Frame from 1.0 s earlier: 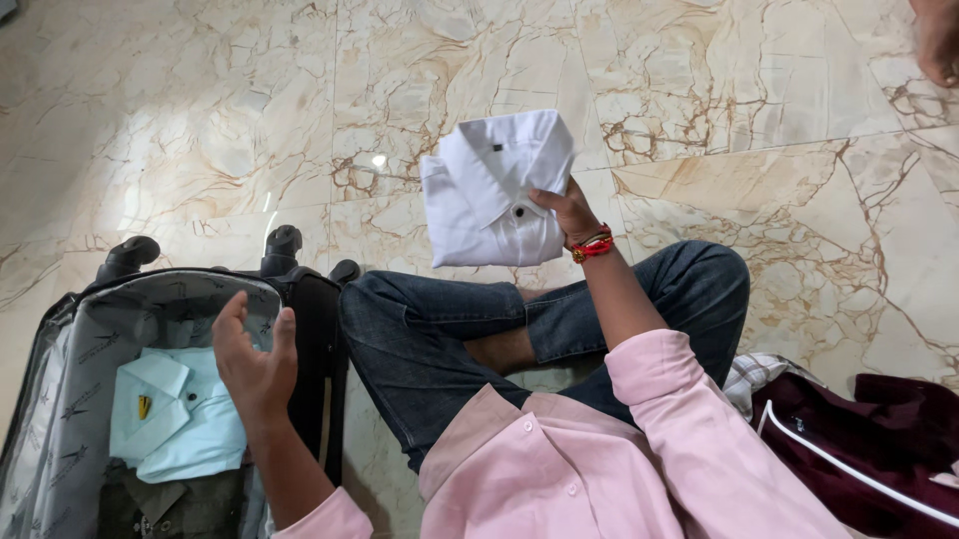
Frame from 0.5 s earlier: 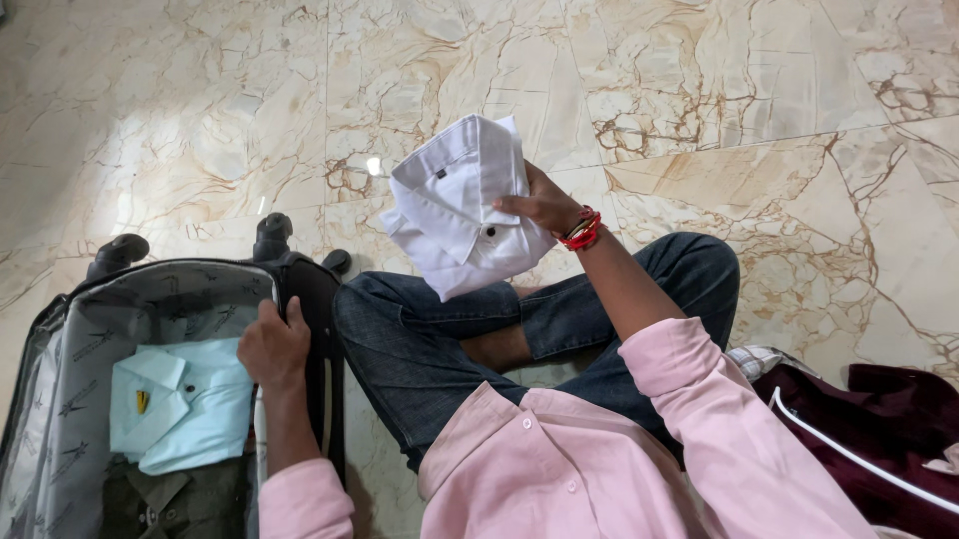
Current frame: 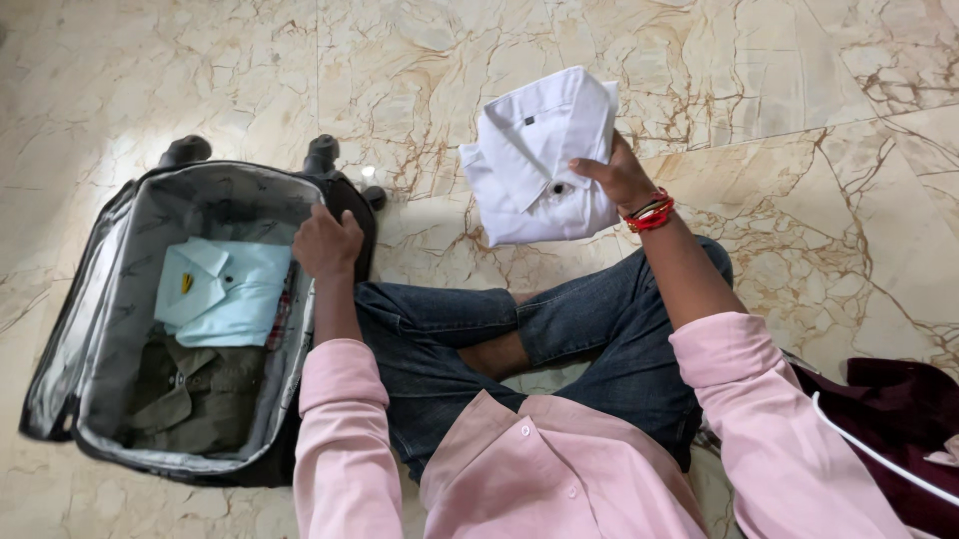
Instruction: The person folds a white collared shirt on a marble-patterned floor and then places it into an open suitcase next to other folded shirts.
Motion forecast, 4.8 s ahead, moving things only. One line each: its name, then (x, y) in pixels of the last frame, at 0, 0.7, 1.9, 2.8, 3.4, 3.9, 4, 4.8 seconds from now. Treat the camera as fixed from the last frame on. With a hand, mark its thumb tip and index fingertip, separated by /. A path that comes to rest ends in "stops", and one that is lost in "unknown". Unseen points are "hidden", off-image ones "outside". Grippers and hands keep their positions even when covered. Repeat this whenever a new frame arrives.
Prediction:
folded white collared shirt: (541, 160) (637, 101) (558, 173) stops
open black wheeled suitcase: (207, 317) (378, 144) (493, 162) (500, 164) (497, 161) (505, 164) stops
left hand: (345, 211)/(326, 221) (472, 210)/(460, 205) (513, 246)/(506, 238) (511, 259)/(509, 235) (512, 258)/(506, 232) (443, 218)/(428, 204) (450, 218)/(428, 212) (446, 213)/(427, 217)
right hand: (571, 169)/(574, 130) (660, 115)/(680, 83) (575, 170)/(584, 142) (583, 175)/(595, 138) (579, 177)/(591, 141) (585, 173)/(598, 137) (582, 173)/(594, 140) (582, 173)/(587, 145)

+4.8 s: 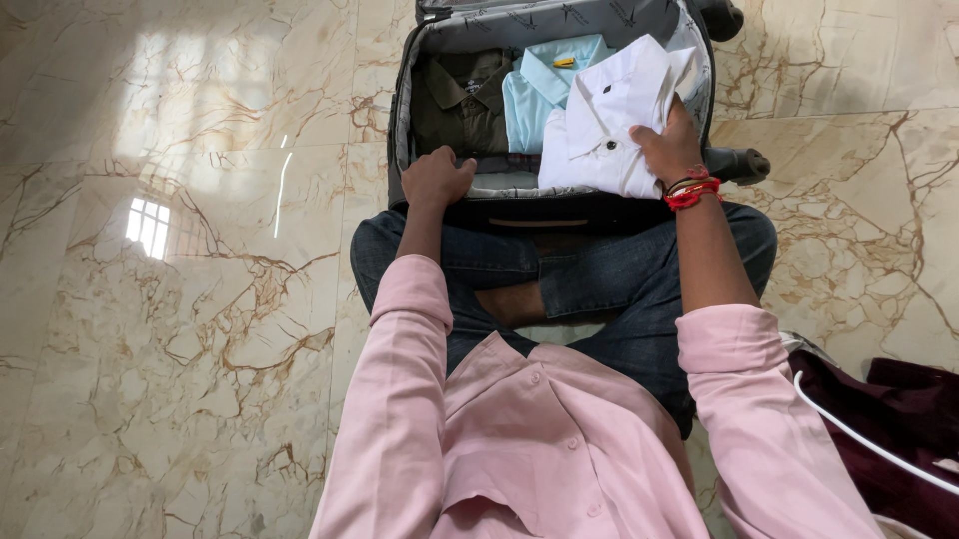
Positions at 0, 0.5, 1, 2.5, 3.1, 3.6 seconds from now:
folded white collared shirt: (614, 123) (612, 123) (615, 121) (613, 122) (611, 120) (523, 116)
left hand: (472, 163)/(451, 165) (472, 159)/(446, 146) (490, 164)/(458, 138) (476, 167)/(459, 167) (477, 166)/(459, 165) (459, 119)/(469, 119)
right hand: (635, 130)/(646, 96) (633, 131)/(645, 97) (636, 130)/(651, 98) (635, 130)/(647, 97) (633, 129)/(648, 93) (557, 132)/(563, 103)

